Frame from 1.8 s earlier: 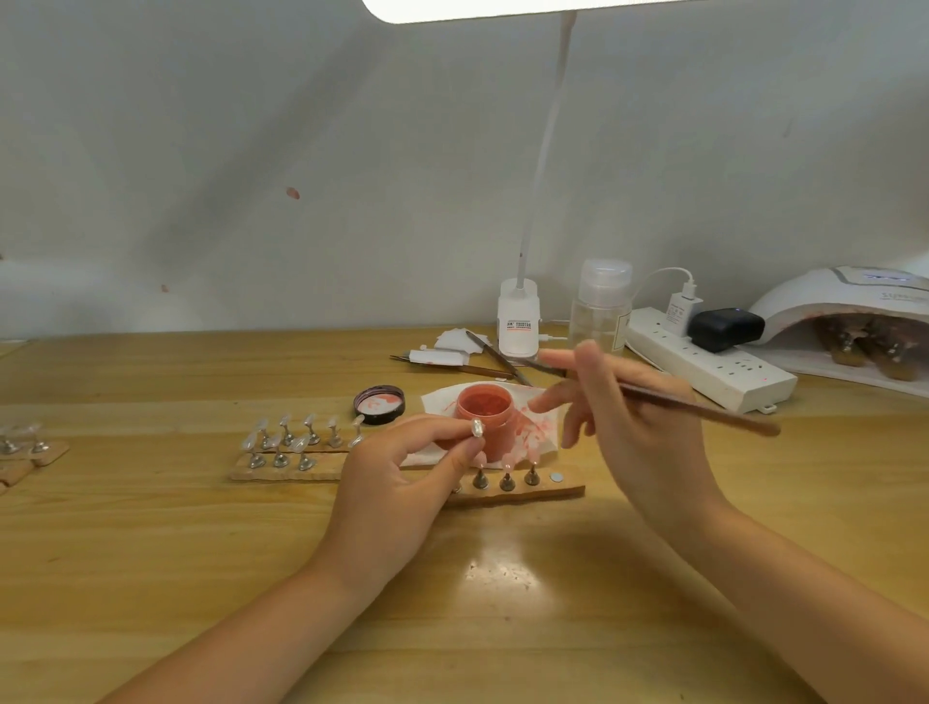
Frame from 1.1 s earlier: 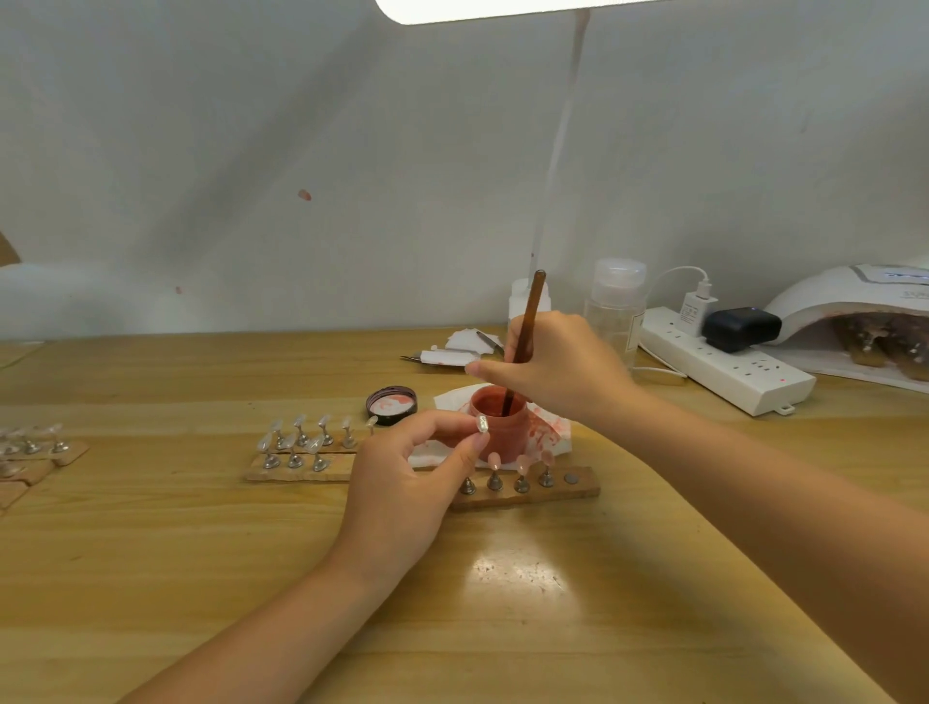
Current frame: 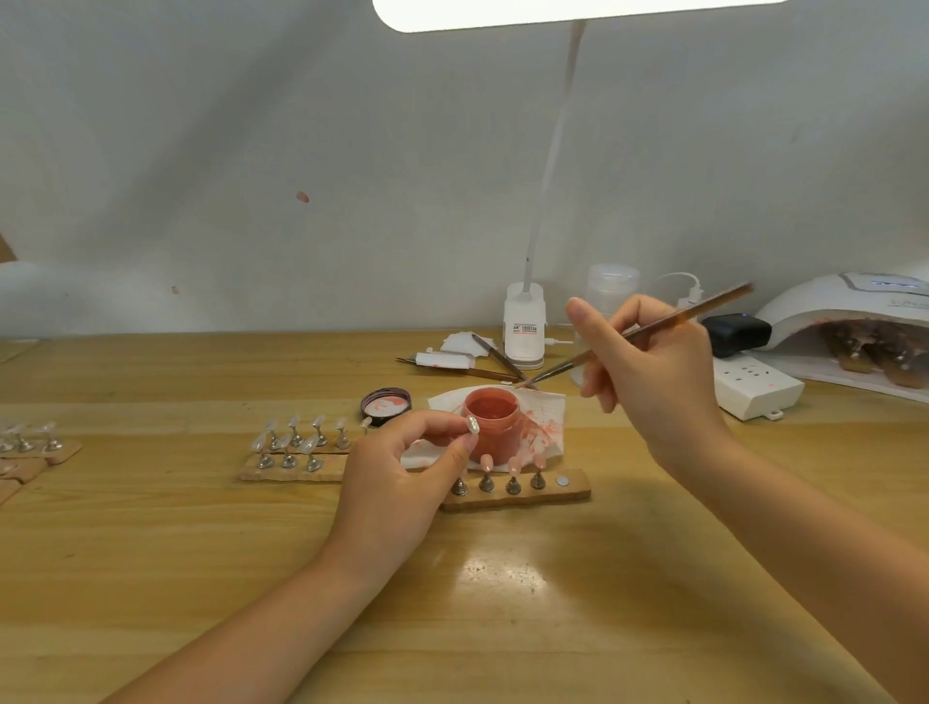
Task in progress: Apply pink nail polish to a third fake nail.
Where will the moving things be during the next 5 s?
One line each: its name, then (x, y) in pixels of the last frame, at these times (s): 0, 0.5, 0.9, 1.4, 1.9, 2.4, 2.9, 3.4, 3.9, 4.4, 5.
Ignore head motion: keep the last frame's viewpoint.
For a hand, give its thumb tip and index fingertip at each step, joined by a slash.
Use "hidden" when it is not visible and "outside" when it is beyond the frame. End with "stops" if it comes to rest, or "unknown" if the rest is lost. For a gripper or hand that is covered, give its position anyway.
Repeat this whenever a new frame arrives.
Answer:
brown-handled nail brush: (633, 335) (631, 447) (632, 443) (624, 440) (639, 439) (619, 438) (644, 435) (627, 440) (625, 448) (614, 451) (602, 446)
right hand: (573, 300)/(582, 340) (551, 378)/(527, 422) (577, 371)/(530, 427) (569, 371)/(523, 426) (578, 365)/(534, 426) (548, 366)/(519, 427) (579, 367)/(542, 442) (570, 371)/(530, 414) (572, 377)/(523, 421) (547, 379)/(515, 437) (536, 374)/(509, 425)

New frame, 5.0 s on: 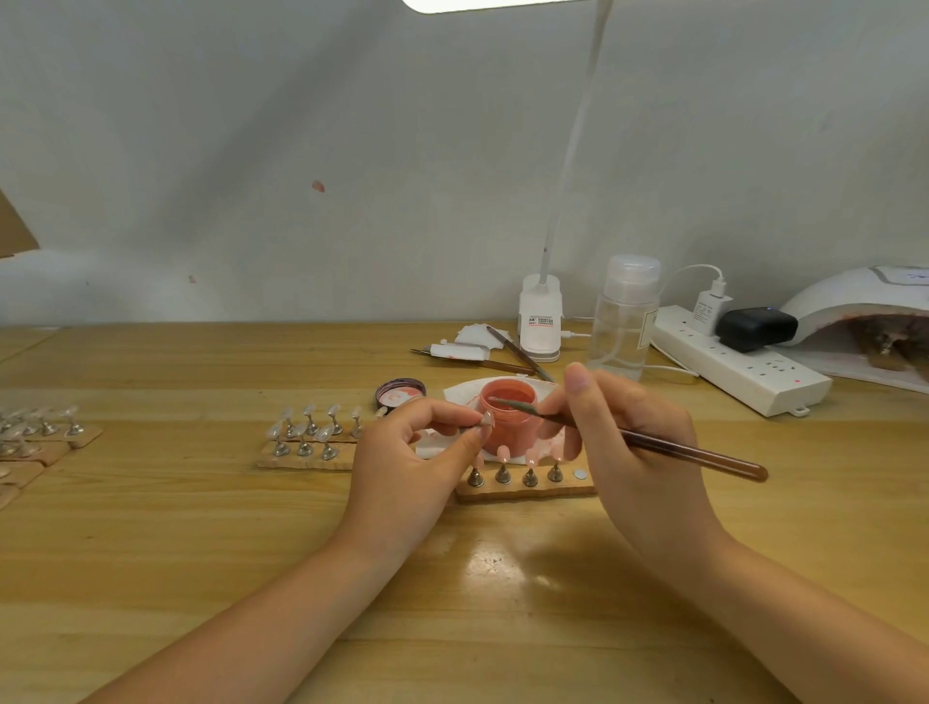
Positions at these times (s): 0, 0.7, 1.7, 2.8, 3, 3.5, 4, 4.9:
brown-handled nail brush: (627, 437) (643, 439) (631, 440) (647, 441) (659, 444) (658, 435) (591, 436) (636, 411)
small fake nail on metal stand: (485, 422) (487, 420) (484, 421) (491, 415) (491, 415) (489, 417) (501, 425) (552, 425)
left hand: (489, 427)/(491, 419) (488, 428)/(491, 420) (489, 427)/(490, 418) (496, 424)/(511, 405) (496, 425)/(511, 405) (497, 431)/(503, 412) (514, 438)/(522, 420) (533, 457)/(520, 401)
right hand: (559, 363)/(530, 414) (586, 363)/(539, 418) (591, 367)/(535, 414) (588, 364)/(546, 405) (579, 364)/(547, 430) (622, 357)/(554, 420) (502, 432)/(513, 396) (537, 412)/(565, 384)

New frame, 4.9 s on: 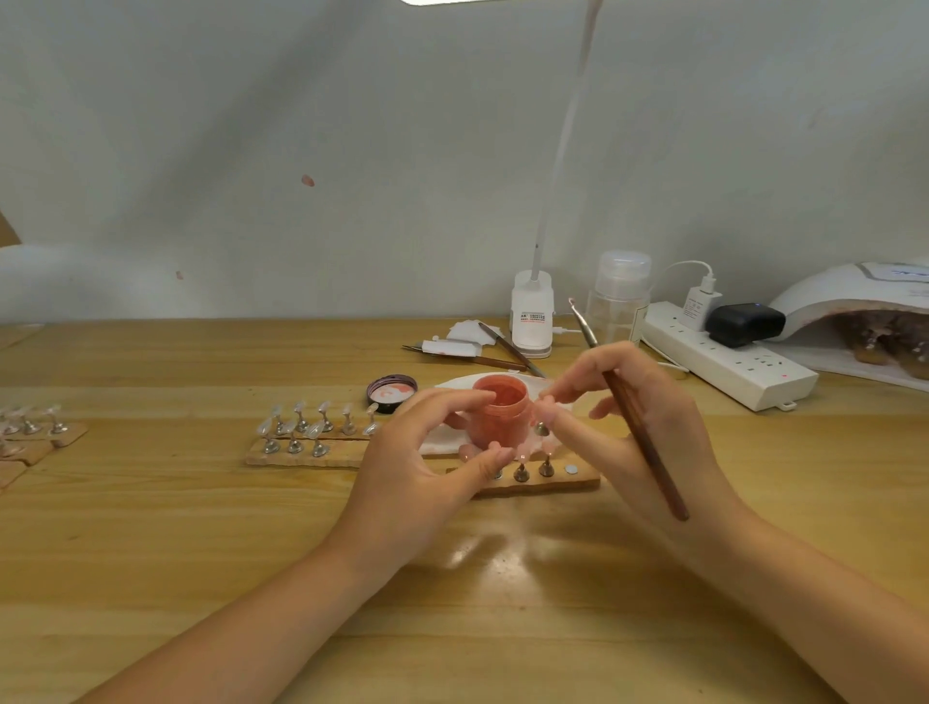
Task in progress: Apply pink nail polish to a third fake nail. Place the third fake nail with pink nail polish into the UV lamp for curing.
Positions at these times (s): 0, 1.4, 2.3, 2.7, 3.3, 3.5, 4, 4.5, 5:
brown-handled nail brush: (626, 405) (642, 446) (614, 461) stops
small fake nail on metal stand: (543, 420) (576, 459) (608, 388) outside (893, 327) (889, 327) hidden hidden hidden
wooden strip with pink nails: (523, 480) (526, 474) (566, 417) (899, 378) (856, 349) (853, 346) (857, 345) (855, 348) (876, 343)
left hand: (523, 452)/(511, 396) (508, 485)/(493, 441) (550, 428)/(509, 374) (866, 391)/(845, 332) (868, 344)/(826, 320) (852, 339)/(823, 317) (857, 341)/(837, 315) (854, 345)/(838, 315) (888, 349)/(887, 297)
right hand: (528, 407)/(555, 379) (610, 431)/(595, 417) (740, 392)/(718, 396) outside (925, 385)/(913, 383) (891, 383)/(883, 378) (881, 381)/(872, 380) (871, 361)/(854, 379) (881, 359)/(859, 363)

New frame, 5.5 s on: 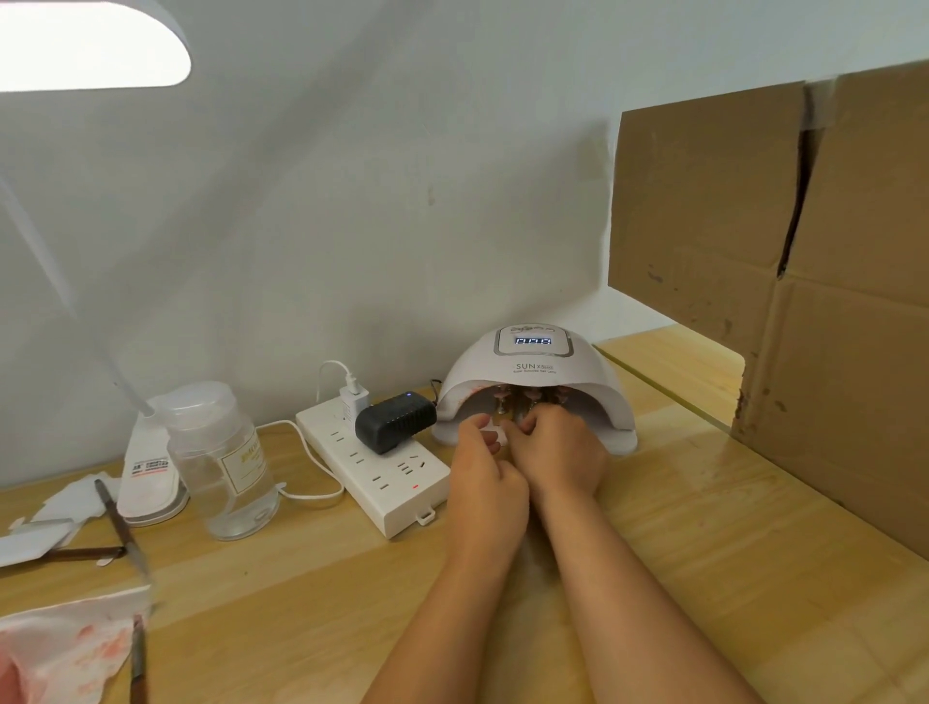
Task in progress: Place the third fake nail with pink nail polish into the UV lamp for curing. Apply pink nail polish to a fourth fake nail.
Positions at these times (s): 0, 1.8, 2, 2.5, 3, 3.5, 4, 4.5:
brown-handled nail brush: (138, 682) (138, 682) (138, 682) (138, 682) outside (88, 605) (21, 662) (131, 612)
left hand: (492, 462)/(489, 407) (522, 436)/(521, 417) (400, 390)/(408, 380) outside outside outside outside outside
right hand: (507, 410)/(521, 424) (561, 422)/(534, 454) (450, 402)/(428, 451) (68, 565)/(83, 619) outside/(88, 703) (29, 574)/outside outside (48, 542)/outside

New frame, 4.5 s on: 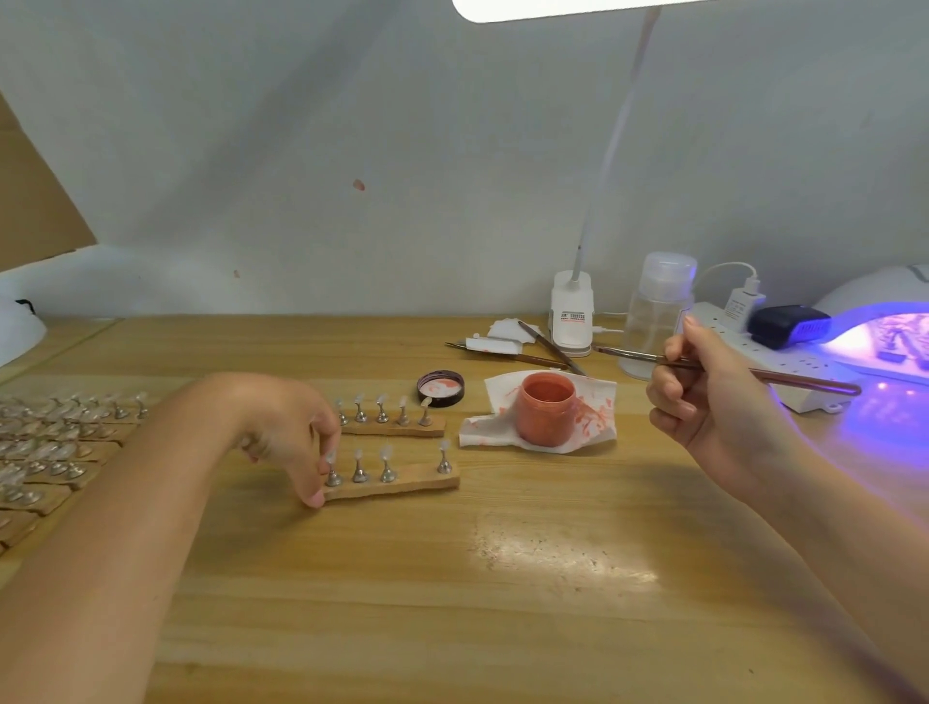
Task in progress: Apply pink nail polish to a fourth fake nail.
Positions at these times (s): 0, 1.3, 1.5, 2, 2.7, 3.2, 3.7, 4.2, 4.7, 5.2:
brown-handled nail brush: (729, 370) (588, 329) (571, 331) (629, 315) (665, 320) (699, 330) (713, 451) (711, 481) (711, 490) (689, 481)
wooden strip with clear nails: (389, 482) (595, 465) stops
large fake nail on metal stand: (332, 470) (543, 447) (543, 445) (544, 442) (542, 441) (543, 441) (547, 449) (553, 436) stops
left hand: (327, 507)/(325, 474) (557, 465)/(542, 448) (549, 457)/(544, 450) (560, 453)/(561, 450) (555, 454)/(556, 450) (557, 454)/(557, 453) (555, 453)/(564, 455) (557, 450)/(564, 443) (550, 443)/(559, 440) (551, 444)/(560, 439)
right hand: (677, 314)/(667, 356) (522, 331)/(569, 358) (514, 336)/(561, 360) (570, 299)/(610, 337) (617, 306)/(632, 330) (658, 296)/(670, 334) (653, 383)/(608, 410) (648, 409)/(598, 442) (650, 411)/(594, 456) (633, 410)/(586, 441)

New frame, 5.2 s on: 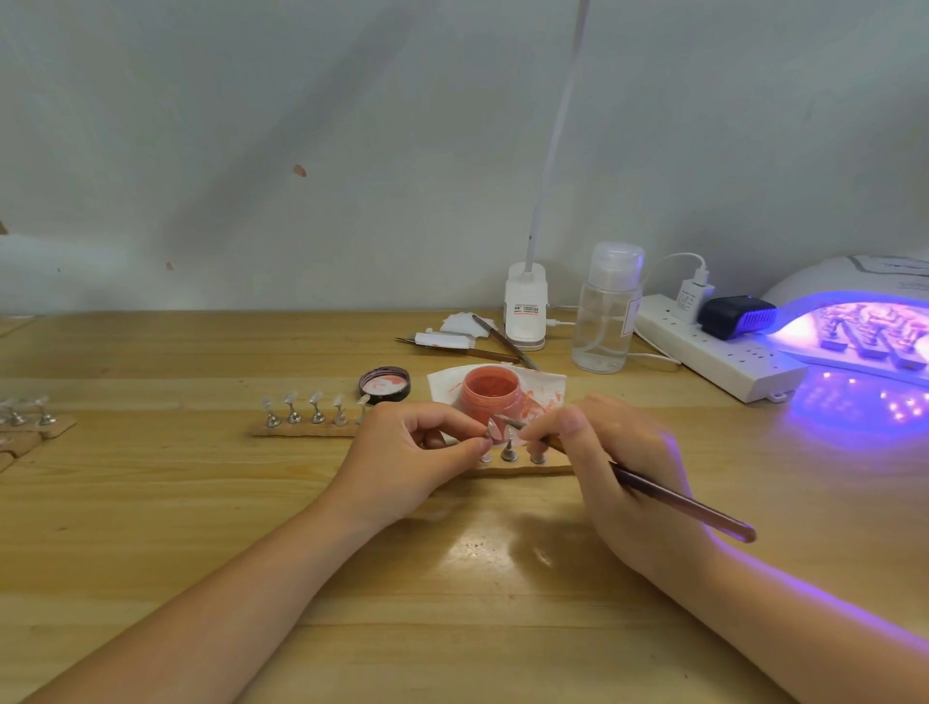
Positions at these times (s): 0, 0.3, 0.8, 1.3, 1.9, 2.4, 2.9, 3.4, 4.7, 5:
brown-handled nail brush: (624, 476) (647, 481) (622, 472) (636, 478) (654, 476) (630, 474) (650, 477) (622, 475) (622, 464) (632, 463)
right hand: (566, 402)/(522, 437) (587, 398)/(529, 444) (568, 406)/(517, 441) (575, 405)/(523, 454) (596, 402)/(534, 460) (574, 405)/(517, 444) (589, 398)/(529, 446) (560, 407)/(515, 450) (569, 399)/(516, 436) (577, 396)/(520, 436)

